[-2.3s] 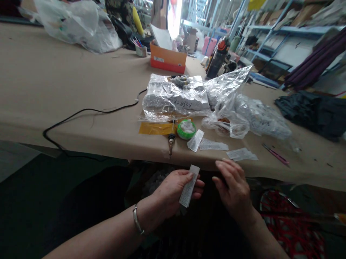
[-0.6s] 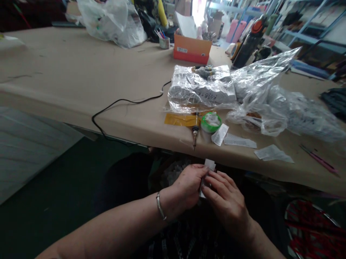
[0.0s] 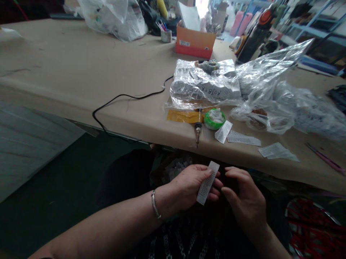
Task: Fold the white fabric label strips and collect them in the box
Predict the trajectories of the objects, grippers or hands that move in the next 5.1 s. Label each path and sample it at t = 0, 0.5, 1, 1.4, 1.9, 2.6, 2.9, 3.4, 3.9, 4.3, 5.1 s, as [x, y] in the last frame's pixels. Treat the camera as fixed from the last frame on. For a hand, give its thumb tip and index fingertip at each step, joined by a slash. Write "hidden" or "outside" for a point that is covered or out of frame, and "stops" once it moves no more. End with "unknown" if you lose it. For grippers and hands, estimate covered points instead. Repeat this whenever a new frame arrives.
white fabric label strip: [208, 183] [209, 223] [201, 223] [200, 226] [197, 209] [190, 161] [192, 156] [193, 152] [192, 155] hidden hidden
white fabric label strip: hidden hidden hidden hidden hidden hidden hidden hidden [221, 129] [223, 128] [220, 156]
left hand: [217, 171]/[221, 177] [227, 213]/[221, 234] [218, 216]/[218, 227] [221, 220]/[219, 230] [212, 201]/[209, 219] [193, 160]/[198, 162] [193, 154]/[196, 157] [193, 149]/[196, 154] [191, 154]/[194, 159] [186, 160]/[190, 159] [218, 150]/[224, 157]
right hand: [220, 188]/[222, 174] [225, 221]/[211, 208] [211, 217]/[207, 195] [209, 223]/[204, 201] [207, 199]/[207, 200] [197, 159]/[198, 163] [198, 154]/[198, 158] [200, 151]/[199, 154] [204, 153]/[202, 148] [222, 126]/[222, 122] [224, 169]/[219, 170]

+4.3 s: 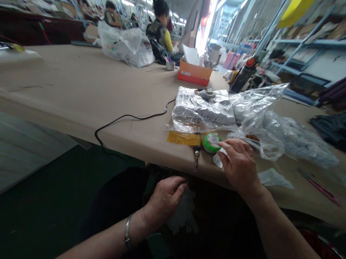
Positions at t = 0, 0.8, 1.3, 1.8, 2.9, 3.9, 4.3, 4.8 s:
white fabric label strip: [222, 154] [220, 183] [213, 195] [215, 201] hidden hidden hidden hidden
white fabric label strip: hidden [243, 164] [238, 166] [220, 199] [220, 207] hidden hidden hidden
white fabric label strip: hidden hidden [276, 178] [276, 178] [274, 178] [213, 210] outside outside
left hand: [185, 185]/[189, 184] [218, 176]/[224, 184] [217, 184]/[221, 187] [227, 189]/[228, 193] [221, 193]/[225, 197] [221, 198]/[221, 202] [227, 245]/outside outside
right hand: [221, 152]/[221, 147] [224, 197]/[219, 199] [234, 178]/[232, 170] [225, 211]/[216, 210] [275, 190]/[271, 186] [214, 234]/[213, 217] outside/[209, 230] outside/[203, 233]

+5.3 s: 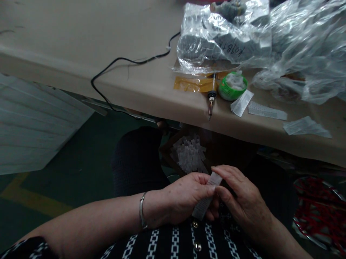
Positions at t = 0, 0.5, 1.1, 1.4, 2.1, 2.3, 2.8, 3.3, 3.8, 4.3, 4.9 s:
white fabric label strip: [208, 195] [205, 190] [201, 146] [203, 128] [205, 122] [205, 122] hidden hidden hidden hidden hidden
white fabric label strip: hidden hidden hidden hidden [241, 99] [241, 99] [242, 98] [229, 136] [223, 143] hidden hidden
white fabric label strip: hidden hidden hidden hidden hidden hidden hidden [274, 104] [264, 111] [236, 141] [232, 150]
white fabric label strip: hidden hidden hidden hidden hidden hidden hidden hidden [321, 120] [321, 120] [307, 121]
left hand: [230, 190]/[224, 197] [224, 182]/[219, 193] [207, 150]/[212, 153] [204, 128]/[206, 132] [205, 122]/[206, 128] [205, 120]/[206, 126] [200, 131]/[201, 126] [231, 125]/[233, 134] [228, 132]/[231, 137] [245, 135]/[243, 141] [235, 139]/[238, 144]
right hand: [218, 187]/[211, 171] [218, 176]/[215, 169] [207, 145]/[209, 150] [208, 129]/[208, 134] [212, 125]/[211, 127] [211, 123]/[210, 125] [234, 124]/[237, 111] [233, 151]/[227, 150] [253, 126]/[251, 119] [235, 156]/[227, 158] [285, 140]/[287, 129]

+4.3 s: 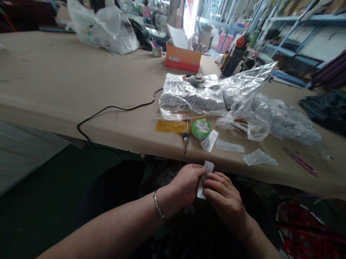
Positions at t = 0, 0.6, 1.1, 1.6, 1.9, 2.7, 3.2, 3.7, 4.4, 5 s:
white fabric label strip: [205, 179] [206, 186] [206, 188] hidden hidden hidden hidden hidden hidden hidden
white fabric label strip: [259, 158] [257, 156] [257, 157] [199, 182] [197, 187] [194, 223] [186, 224] [181, 228] [181, 197] [178, 168]
left hand: [215, 171]/[214, 176] [210, 174]/[214, 178] [211, 175]/[215, 180] [208, 173]/[206, 178] [207, 175]/[206, 181] [214, 217]/[209, 231] [204, 212]/[202, 226] [203, 211]/[199, 225] [192, 196]/[191, 210] [181, 165]/[185, 169]
right hand: [210, 192]/[204, 194] [250, 171]/[248, 162] [253, 174]/[252, 172] [203, 199]/[197, 200] [203, 205]/[199, 196] [210, 224]/[197, 209] [201, 217]/[197, 198] [198, 217]/[195, 194] [188, 193]/[191, 195] [185, 166]/[187, 168]

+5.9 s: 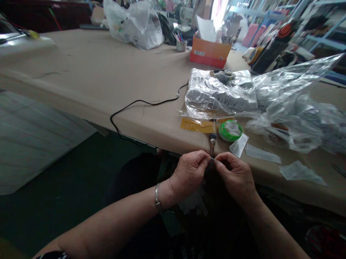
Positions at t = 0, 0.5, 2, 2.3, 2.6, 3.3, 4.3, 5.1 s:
white fabric label strip: [211, 163] [198, 169] hidden hidden hidden hidden hidden hidden
white fabric label strip: [240, 145] [240, 143] [244, 192] hidden hidden hidden hidden hidden
white fabric label strip: [263, 155] [263, 155] [240, 187] [235, 190] [233, 194] hidden hidden hidden
white fabric label strip: hidden hidden [311, 171] [311, 171] [298, 171] [237, 197] [237, 237] [213, 250]
left hand: [209, 160]/[211, 167] [201, 171]/[204, 166] [253, 179]/[252, 185] [244, 180]/[247, 183] [243, 183]/[246, 187] [246, 187]/[241, 190] [250, 223]/[244, 240] [235, 240]/[233, 253]
right hand: [215, 162]/[215, 165] [238, 162]/[238, 152] [241, 201]/[233, 200] [278, 187]/[284, 172] [292, 183]/[286, 176] [235, 211]/[226, 208] [246, 239]/[230, 216] [219, 241]/[214, 213]

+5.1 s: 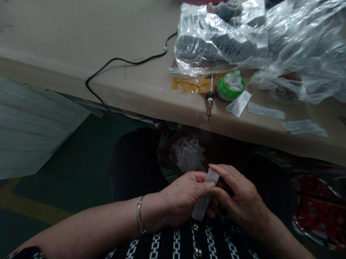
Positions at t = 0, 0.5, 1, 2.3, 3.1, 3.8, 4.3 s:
white fabric label strip: [205, 194] [201, 197] [196, 170] [204, 125] [198, 131] hidden hidden
white fabric label strip: hidden hidden hidden [239, 100] [234, 105] [240, 110] [224, 144]
left hand: [227, 186]/[225, 195] [220, 183]/[218, 194] [212, 168]/[209, 182] [203, 124]/[206, 130] [196, 132]/[200, 134] [208, 146]/[210, 150] [234, 133]/[236, 137]
right hand: [213, 189]/[209, 169] [215, 181]/[211, 170] [202, 164]/[204, 169] [209, 126]/[209, 128] [227, 106]/[227, 98] [240, 125]/[235, 119] [242, 135]/[249, 116]

